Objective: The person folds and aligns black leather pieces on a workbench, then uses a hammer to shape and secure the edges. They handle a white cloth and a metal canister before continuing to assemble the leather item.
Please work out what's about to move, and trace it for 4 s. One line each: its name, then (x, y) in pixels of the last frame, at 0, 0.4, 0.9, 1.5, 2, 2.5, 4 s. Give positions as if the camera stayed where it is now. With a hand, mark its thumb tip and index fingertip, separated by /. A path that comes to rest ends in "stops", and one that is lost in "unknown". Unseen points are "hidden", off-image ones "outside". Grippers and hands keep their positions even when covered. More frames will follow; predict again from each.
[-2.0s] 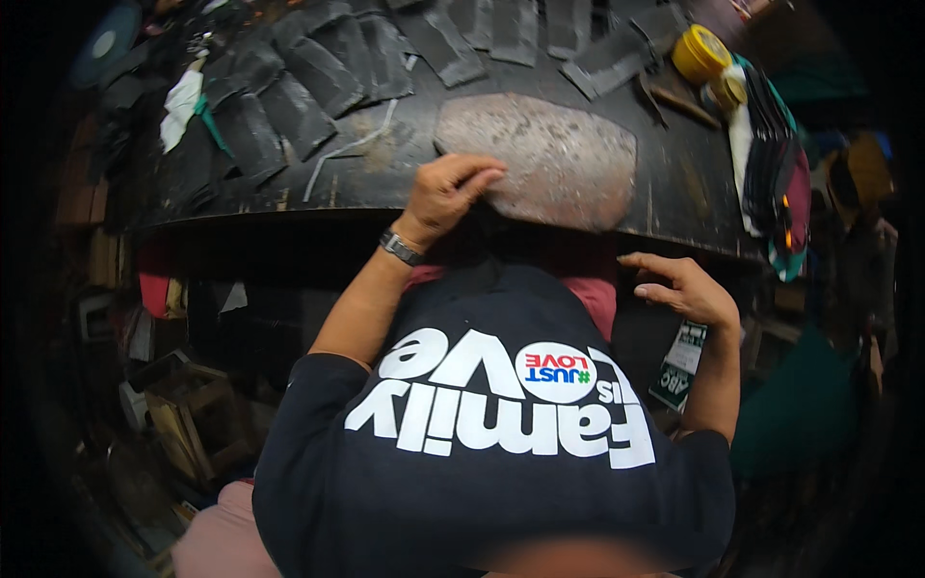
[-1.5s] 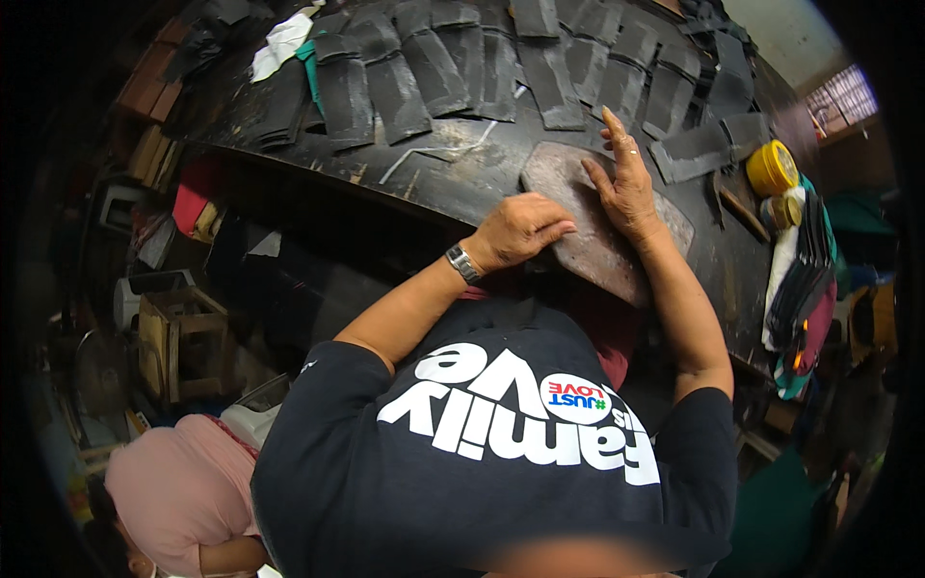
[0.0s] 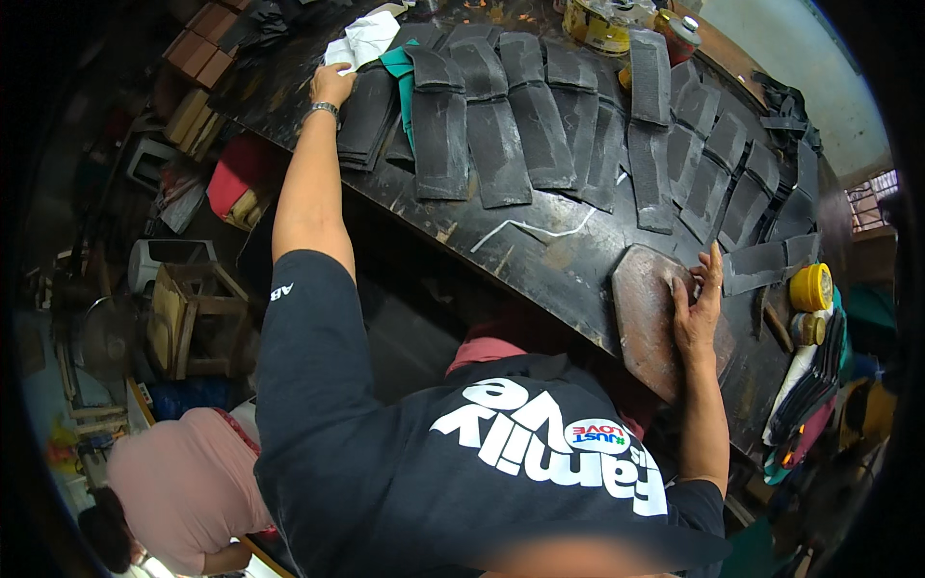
white cloth: (364, 39) (359, 42) (277, 98) (693, 303) (678, 323) (697, 318) (698, 358)
left hand: (353, 73)/(348, 65) (348, 75)/(341, 68) (260, 63)/(263, 78) (650, 220)/(663, 252) (630, 278)/(628, 290) (622, 284)/(634, 271) (666, 283)/(674, 296)
right hand: (677, 281)/(714, 243) (679, 283)/(716, 248) (678, 279)/(715, 244) (731, 312)/(750, 275) (686, 356)/(747, 328) (639, 339)/(651, 319) (663, 331)/(647, 335)

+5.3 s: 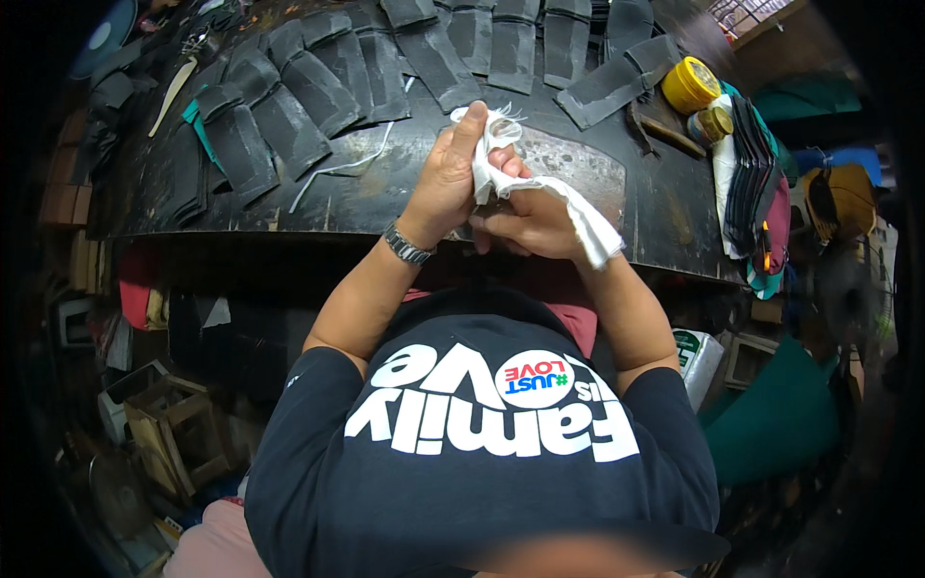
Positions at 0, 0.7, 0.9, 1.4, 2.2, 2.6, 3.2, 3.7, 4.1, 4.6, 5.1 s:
white cloth: (523, 181) (522, 193) (518, 194) (514, 167) (429, 144) (503, 167) (673, 106) stops
left hand: (469, 103)/(495, 139) (446, 107)/(463, 125) (427, 106)/(440, 122) (510, 172)/(516, 140) (402, 83)/(426, 102) (480, 127)/(498, 109) (467, 194)/(473, 180) (468, 186)/(478, 171) (459, 167)/(466, 157) (467, 173)/(473, 161) (465, 172)/(471, 162)
right hand: (478, 223)/(477, 220) (494, 219)/(483, 198) (490, 202)/(485, 184) (499, 167)/(514, 102) (487, 244)/(467, 181) (530, 170)/(526, 127) (676, 105)/(708, 97) (601, 75)/(626, 35) (450, 54)/(465, 11) (447, 37)/outside (424, 25)/outside

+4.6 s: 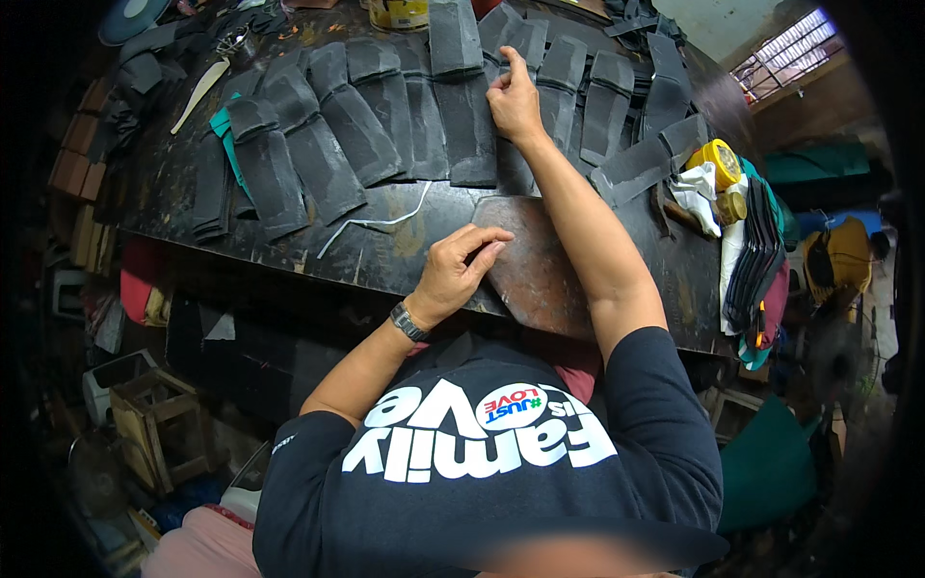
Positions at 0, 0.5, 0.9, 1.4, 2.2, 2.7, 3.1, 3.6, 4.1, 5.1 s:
glue-edged black leather strip: (461, 90) (462, 86) (459, 91) (461, 92) (409, 98) stops
glue-edged black leather strip: (606, 105) (606, 105) (606, 105) (606, 105) (595, 106) (596, 125) (550, 279) (548, 283) stops
stack of black leather panels: (666, 84) (666, 84) (666, 84) (666, 84) (666, 84) (666, 84) (666, 84) (666, 57) (683, 57) (661, 230)
left hand: (500, 246)/(506, 235) (498, 245)/(504, 234) (494, 212)/(497, 195) (446, 48)/(429, 26) (392, 48)/(383, 27) (527, 121)/(544, 76) (523, 263)/(560, 255) (548, 316)/(565, 259) (549, 313)/(559, 267) (540, 313)/(549, 262)
right hand: (491, 91)/(502, 49) (472, 77)/(500, 43) (505, 100)/(527, 63) (538, 121)/(550, 78) (612, 83)/(647, 62) (616, 105)/(624, 59) (595, 246)/(590, 190) (641, 70)/(697, 56) (668, 70)/(724, 80) (651, 274)/(710, 235)

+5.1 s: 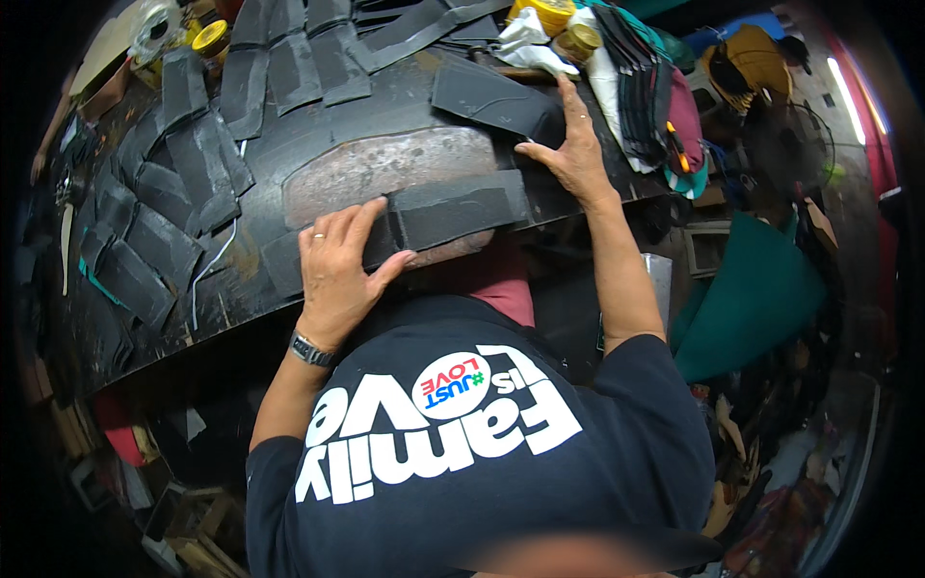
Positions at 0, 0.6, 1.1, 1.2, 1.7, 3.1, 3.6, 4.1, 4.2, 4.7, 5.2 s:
stack of black leather panels: (499, 101) (504, 106) (499, 104) (500, 102) (503, 99) (527, 111) (509, 108) stops
stitched black leather panel with green lining: hidden hidden hidden hidden hidden (699, 104) (389, 284) (392, 244) (392, 242) stops
left hand: (403, 254)/(379, 201) (381, 246)/(373, 222) (442, 200)/(440, 178) (475, 181)/(474, 156) (518, 176)/(522, 127) (529, 116)/(526, 136) (337, 264)/(372, 241) (357, 221)/(345, 215) (358, 223)/(345, 215) stops
right hand: (518, 150)/(561, 78) (538, 154)/(573, 79) (532, 158)/(558, 84) (534, 157)/(561, 83) (539, 151)/(575, 87) (685, 122)/(740, 82) (493, 310)/(437, 190) (441, 212)/(420, 149) (439, 212)/(416, 151) (440, 214)/(413, 157) (439, 217)/(412, 158)

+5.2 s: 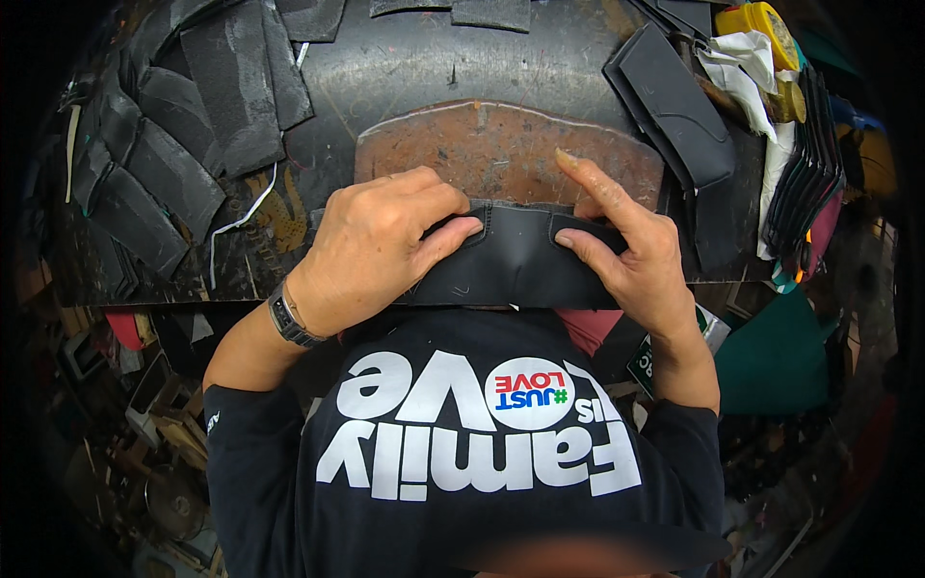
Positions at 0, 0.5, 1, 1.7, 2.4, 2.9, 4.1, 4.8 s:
glue-edged black leather strip: (499, 204) hidden hidden hidden (533, 185) hidden hidden hidden
stitched black leather panel with green lining: (503, 257) (503, 257) (502, 257) (504, 263) (475, 284) (471, 284) (482, 276) (466, 328)
left hand: (465, 229)/(451, 214) (470, 229)/(452, 217) (468, 230)/(451, 215) (497, 222)/(525, 167) (456, 258)/(482, 191) (450, 264)/(504, 223) (443, 266)/(492, 238) (495, 269)/(526, 228)
right hand: (565, 244)/(566, 159) (564, 236)/(558, 159) (563, 236)/(557, 160) (561, 238)/(544, 163) (587, 272)/(609, 139) (564, 223)/(612, 114) (597, 205)/(646, 133) (518, 290)/(611, 128)

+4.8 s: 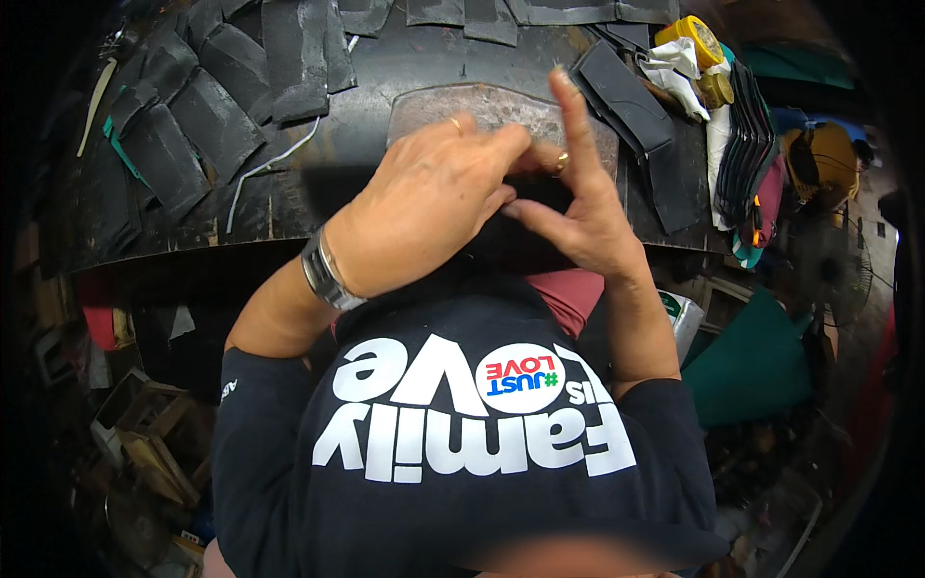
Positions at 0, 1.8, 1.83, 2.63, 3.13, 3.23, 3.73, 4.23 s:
stitched black leather panel with green lining: (477, 238) (497, 159) (499, 158) (504, 171) (501, 180) (501, 182) (490, 186) (499, 175)
left hand: (501, 182)/(525, 136) (459, 143)/(460, 127) (462, 142)/(463, 127) (440, 86)/(433, 60) (454, 103)/(445, 83) (466, 107)/(456, 80) (449, 95)/(459, 84) (391, 173)/(423, 167)
right hand: (516, 216)/(574, 81) (532, 85)/(585, 33) (536, 84)/(588, 35) (535, 158)/(573, 56) (521, 145)/(556, 51) (515, 144)/(549, 50) (509, 191)/(547, 82) (513, 205)/(507, 139)

